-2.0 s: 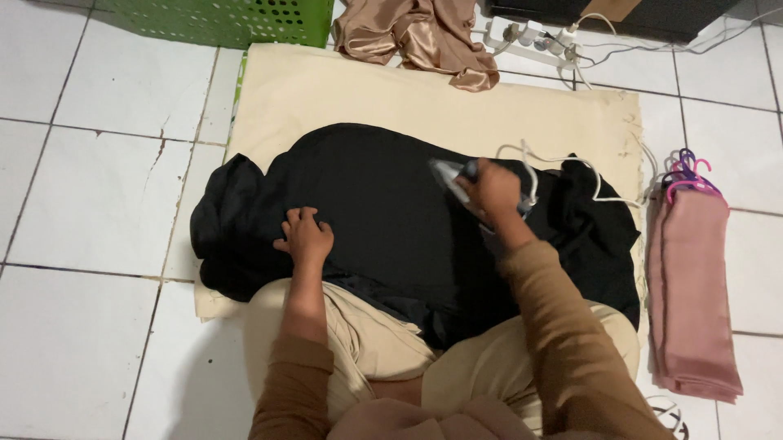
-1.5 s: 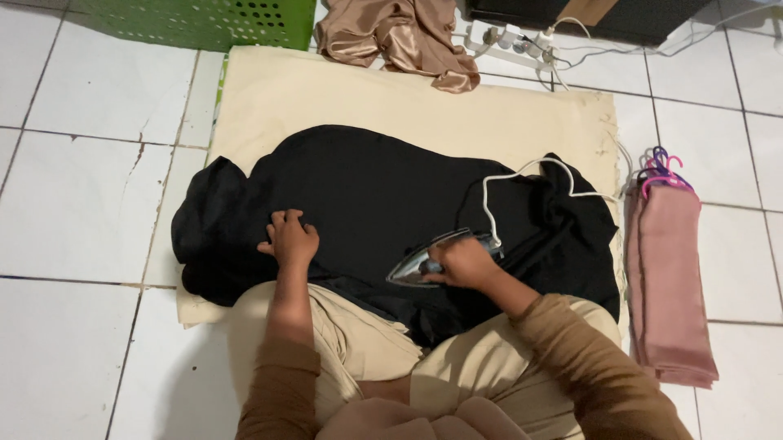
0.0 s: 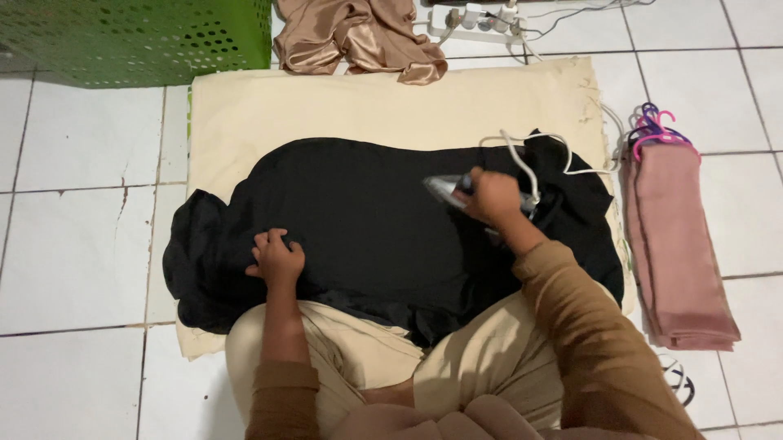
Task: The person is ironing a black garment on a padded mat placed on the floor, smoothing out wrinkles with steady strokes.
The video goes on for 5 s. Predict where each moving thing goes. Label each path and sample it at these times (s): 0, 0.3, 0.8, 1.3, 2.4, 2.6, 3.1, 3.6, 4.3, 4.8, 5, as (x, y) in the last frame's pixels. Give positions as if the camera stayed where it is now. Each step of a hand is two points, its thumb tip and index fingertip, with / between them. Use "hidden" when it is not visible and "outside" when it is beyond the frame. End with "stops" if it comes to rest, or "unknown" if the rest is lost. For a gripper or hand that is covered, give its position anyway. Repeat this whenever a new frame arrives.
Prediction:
electric clothes iron: (475, 199) (450, 252) (435, 194) (404, 218) (485, 196) (482, 203) (430, 228) (388, 255) (466, 226) (425, 211) (442, 184)
right hand: (457, 197)/(480, 188) (438, 273)/(440, 248) (417, 196)/(437, 185) (389, 229)/(401, 210) (466, 184)/(491, 180) (466, 197)/(488, 189) (415, 240)/(433, 224) (371, 272)/(381, 250) (448, 228)/(468, 216) (406, 209)/(424, 199) (423, 177)/(443, 168)

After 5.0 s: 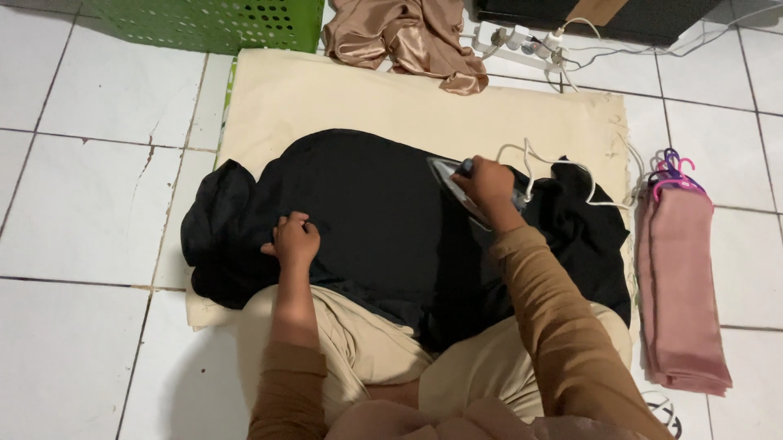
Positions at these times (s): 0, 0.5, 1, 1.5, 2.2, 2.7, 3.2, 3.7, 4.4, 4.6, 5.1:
electric clothes iron: (472, 189) (406, 227) (516, 209) (472, 236) (469, 233) (610, 105) (636, 113) (627, 115) (644, 119) stops
black garment: (391, 232) (391, 232) (391, 232) (391, 232) (391, 232) (391, 232) (391, 232) (391, 232) (413, 240) (419, 209) (423, 179)
left hand: (307, 228)/(307, 220) (306, 229)/(307, 221) (307, 226)/(308, 220) (303, 228)/(304, 220) (302, 225)/(304, 218) (303, 224)/(303, 218) (301, 225)/(296, 216) (301, 224)/(296, 219) (323, 164)/(316, 149) (315, 114)/(303, 98) (372, 217)/(365, 183)
right hand: (455, 180)/(475, 174) (387, 236)/(397, 221) (499, 199)/(519, 195) (462, 245)/(476, 231) (458, 229)/(478, 219) (636, 97)/(632, 108) (661, 123)/(647, 127) (635, 125)/(660, 125) (541, 162)/(545, 160) (555, 99)/(563, 98) (472, 226)/(470, 223)

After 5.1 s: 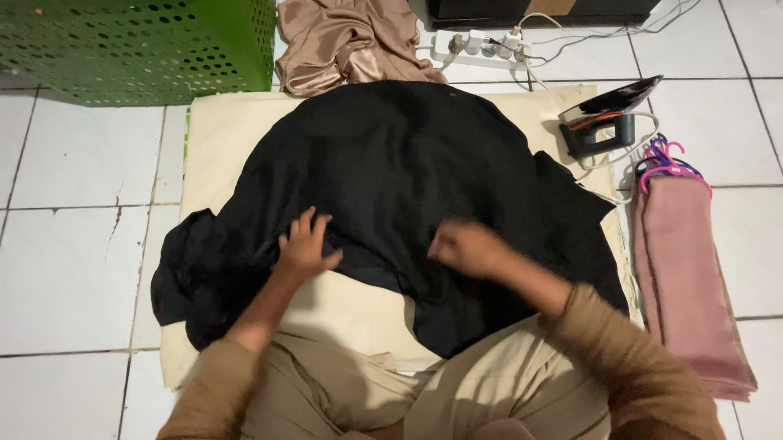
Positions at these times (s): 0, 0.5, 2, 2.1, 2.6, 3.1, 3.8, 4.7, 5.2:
electric clothes iron: (603, 119) (603, 119) (603, 119) (603, 119) (603, 119) (603, 119) (603, 119) (587, 87) (432, 286)
black garment: (391, 205) (403, 206) (391, 213) (390, 221) (394, 223) (400, 219) (388, 217) stops
left hand: (338, 254)/(329, 219) (312, 296)/(316, 293) (335, 325)/(315, 324) (340, 326)/(319, 324) (348, 353)/(349, 313) (337, 319)/(335, 311) (351, 273)/(319, 238) (357, 288)/(320, 243) (350, 301)/(316, 249)
right hand: (440, 253)/(438, 249) (450, 312)/(452, 280) (522, 237)/(523, 231) (577, 232)/(573, 230) (597, 295)/(589, 284) (600, 310)/(599, 304) (615, 120)/(632, 121) (614, 121)/(608, 88) (429, 289)/(426, 273)

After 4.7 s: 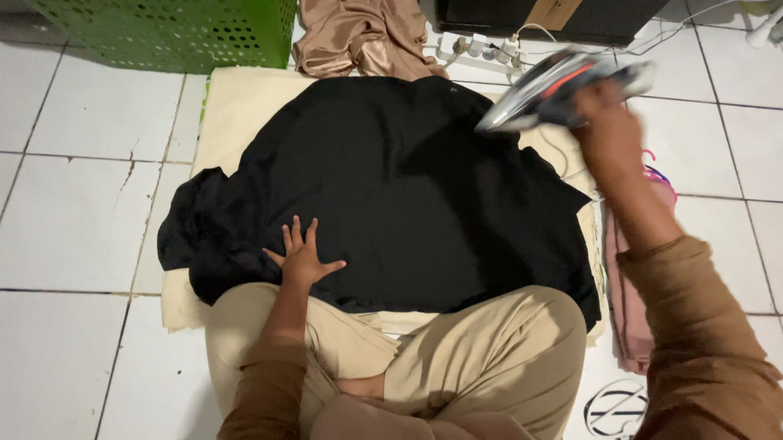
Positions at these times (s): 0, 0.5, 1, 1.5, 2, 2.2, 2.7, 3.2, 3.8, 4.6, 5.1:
electric clothes iron: (560, 93) (412, 270) (430, 277) (424, 268) (425, 226) (460, 214) (361, 213) (456, 168) (396, 279) (340, 240) (350, 209)
left hand: (342, 267)/(312, 222) (335, 278)/(308, 227) (333, 276)/(308, 228) (323, 270)/(299, 230) (314, 256)/(299, 231) (314, 254)/(299, 234) (312, 251)/(298, 228) (312, 248)/(300, 230) (312, 244)/(300, 228) (285, 243)/(281, 225) (279, 243)/(279, 227)
right hand: (581, 125)/(578, 96) (410, 270)/(409, 256) (416, 289)/(429, 278) (408, 277)/(424, 265) (409, 213)/(430, 210) (448, 196)/(471, 198) (341, 211)/(359, 200) (445, 150)/(467, 151) (383, 296)/(391, 274) (325, 254)/(337, 236) (330, 202)/(349, 191)

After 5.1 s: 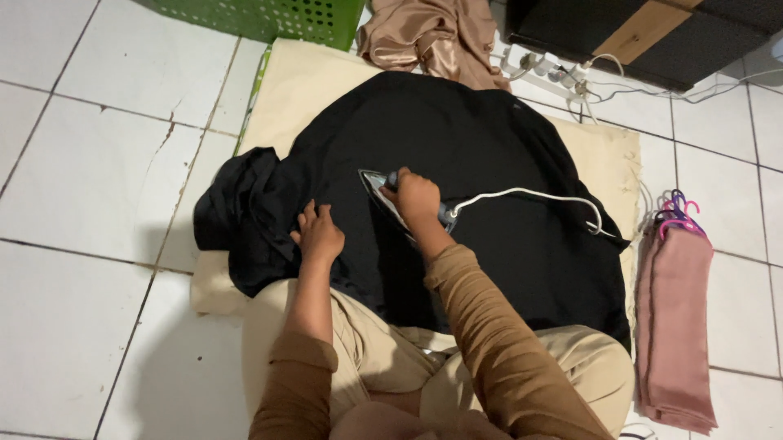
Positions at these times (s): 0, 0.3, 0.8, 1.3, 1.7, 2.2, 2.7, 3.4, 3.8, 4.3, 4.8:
electric clothes iron: (401, 203) (397, 253) (522, 239) (436, 253) (511, 182) (428, 173) (536, 198) (434, 318) (518, 294) (444, 264) (511, 246)
left hand: (327, 227)/(327, 209) (331, 228)/(328, 210) (340, 229)/(330, 212) (332, 228)/(330, 211) (334, 230)/(332, 215) (332, 231)/(332, 217) (339, 235)/(333, 219) (344, 257)/(342, 238) (361, 280)/(344, 243) (354, 284)/(339, 238) (354, 280)/(333, 239)
right hand: (383, 193)/(404, 184) (373, 264)/(390, 249) (514, 223)/(537, 227) (416, 264)/(429, 248) (498, 172)/(517, 166) (412, 175)/(427, 162) (527, 181)/(549, 182) (410, 330)/(425, 316) (501, 292)/(520, 285) (431, 261)/(448, 253) (501, 230)/(521, 235)

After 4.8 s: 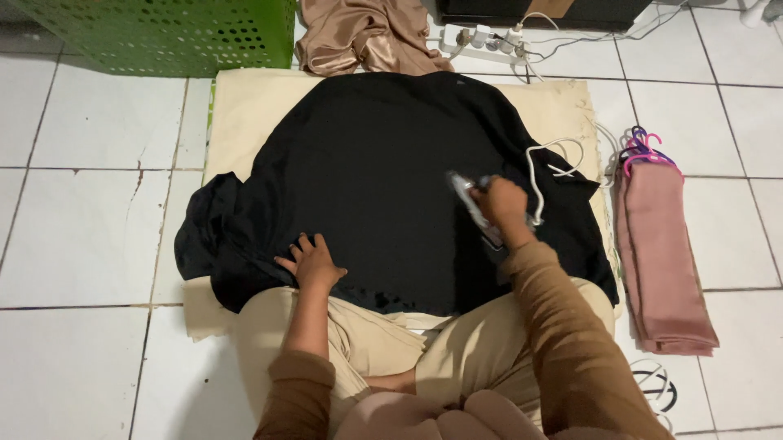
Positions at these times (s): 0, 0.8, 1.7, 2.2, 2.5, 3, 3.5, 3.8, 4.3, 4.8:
electric clothes iron: (483, 208) (456, 160) (421, 264) (467, 243) (428, 278) (462, 191) (390, 174) (473, 148) (408, 243) (478, 224)
left hand: (342, 273)/(315, 239) (341, 272)/(316, 240) (337, 271)/(319, 236) (319, 256)/(316, 239) (319, 250)/(312, 235) (321, 250)/(312, 240) (318, 254)/(312, 244) (316, 252)/(309, 242) stops
right hand: (470, 194)/(491, 195) (442, 139)/(464, 137) (408, 268)/(425, 254) (455, 243)/(469, 235) (414, 297)/(422, 279) (447, 179)/(465, 173) (374, 169)/(388, 158) (460, 133)/(480, 131) (395, 246)/(408, 238) (466, 213)/(483, 210)

